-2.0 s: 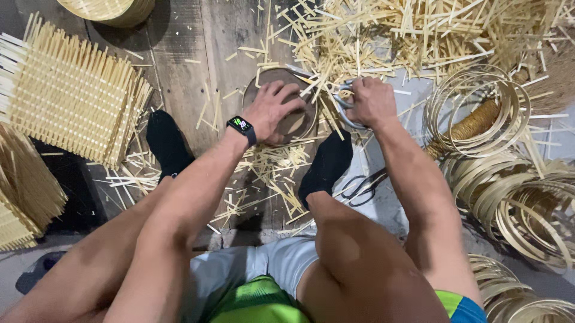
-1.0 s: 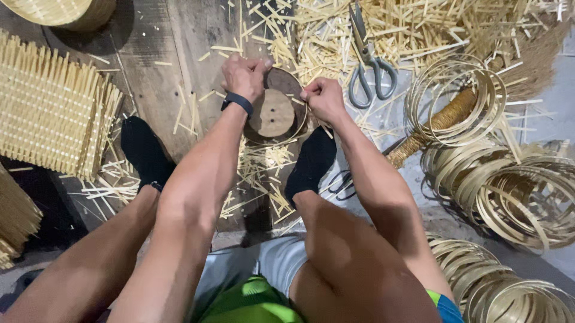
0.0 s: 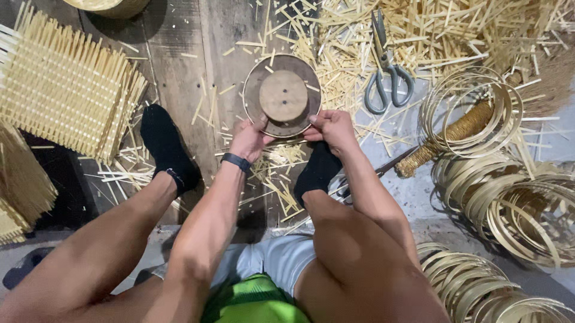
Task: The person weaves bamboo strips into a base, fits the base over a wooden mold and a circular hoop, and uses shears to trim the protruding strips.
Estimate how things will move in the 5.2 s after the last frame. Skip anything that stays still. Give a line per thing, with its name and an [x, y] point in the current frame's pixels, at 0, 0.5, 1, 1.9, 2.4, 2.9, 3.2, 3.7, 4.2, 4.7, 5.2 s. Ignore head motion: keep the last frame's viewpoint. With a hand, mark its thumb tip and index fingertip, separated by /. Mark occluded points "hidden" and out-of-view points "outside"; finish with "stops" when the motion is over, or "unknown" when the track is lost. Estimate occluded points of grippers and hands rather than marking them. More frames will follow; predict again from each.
round wooden mold: [283, 96] [284, 94] [298, 109] [315, 128] [320, 123] [322, 122] [308, 113] [269, 87] [272, 88] hidden hidden
round woven bamboo tray: [282, 95] [275, 92] [285, 93] [246, 67] outside stops
square woven bamboo mat: [63, 90] [63, 90] [63, 90] [63, 90] [63, 90] [63, 90] [63, 90] [63, 90] [26, 67] [275, 89] [278, 91]
left hand: [264, 117]/[270, 113] [260, 112]/[253, 101] [272, 91]/[272, 85] [228, 105]/[235, 93] [113, 3]/outside [118, 6]/outside [250, 82]/[241, 76] [140, 78]/[116, 54] [25, 79]/[37, 87] [268, 150]/[281, 133] [236, 98]/[228, 95]
right hand: [310, 116]/[308, 121] [319, 106]/[316, 106] [301, 126]/[314, 103] [332, 145]/[321, 126] [341, 137]/[327, 122] [340, 134]/[327, 123] [327, 118]/[314, 108] [306, 107]/[298, 121] [305, 114]/[299, 119] [329, 94]/[315, 93] [310, 100]/[312, 94]

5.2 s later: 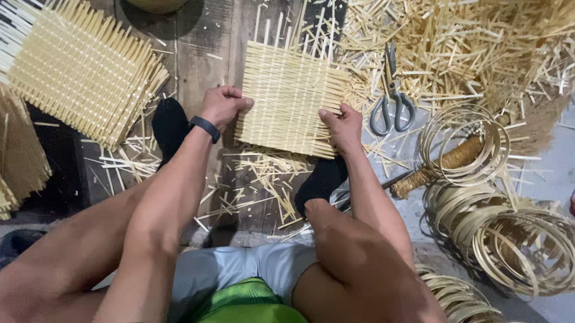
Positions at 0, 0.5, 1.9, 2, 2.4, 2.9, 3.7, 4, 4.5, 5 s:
square woven bamboo mat: [289, 100] [282, 96] [302, 96] stops
thin bamboo hoop: hidden hidden [310, 211] [308, 206] [319, 65] [312, 117] [300, 109] [297, 99] [297, 97] [300, 100]
left hand: [251, 102]/[243, 97] [243, 100]/[236, 97] [281, 91]/[276, 148] [270, 93]/[267, 148] [218, 41]/[242, 60] [252, 39]/[249, 70] [259, 91]/[255, 83] [260, 98]/[257, 91] [260, 94]/[256, 88] [265, 94]/[261, 88]
right hand: [321, 113]/[324, 107] [361, 105]/[365, 100] [274, 161]/[292, 149] [264, 164]/[287, 148] [417, 91]/[381, 75] [402, 97]/[363, 107] [344, 102]/[348, 98] [334, 104]/[339, 100] [334, 103]/[339, 101] [338, 110]/[341, 107]

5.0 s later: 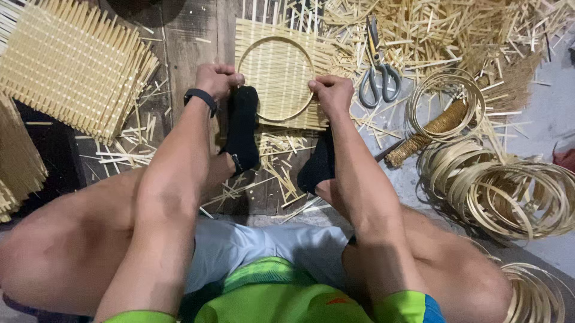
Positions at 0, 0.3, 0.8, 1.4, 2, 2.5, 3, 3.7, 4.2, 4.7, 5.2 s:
gray-handled shears: [376, 65] [376, 65] [376, 65] [376, 65] [376, 65] [376, 65] [376, 65] [376, 65] [366, 72] [371, 91] [330, 89]
square woven bamboo mat: [280, 74] [280, 74] [280, 74] [280, 74] [280, 74] [284, 71] [277, 82] [276, 70] [274, 84] [278, 84] [276, 95]
left hand: [240, 78]/[236, 72] [240, 79]/[234, 77] [238, 77]/[229, 69] [237, 78]/[230, 73] [237, 80]/[231, 77] [280, 46]/[282, 37] [277, 39]/[278, 40] [282, 58]/[279, 32] [246, 102]/[254, 101] [295, 102]/[289, 66] [284, 116]/[285, 78]
right hand: [312, 83]/[316, 81] [312, 82]/[316, 78] [311, 82]/[314, 77] [310, 83]/[315, 80] [310, 79]/[312, 78] [251, 122]/[256, 85] [277, 71]/[279, 51] [389, 34]/[391, 35] [365, 106]/[379, 92] [363, 122]/[368, 111] [322, 107]/[324, 109]

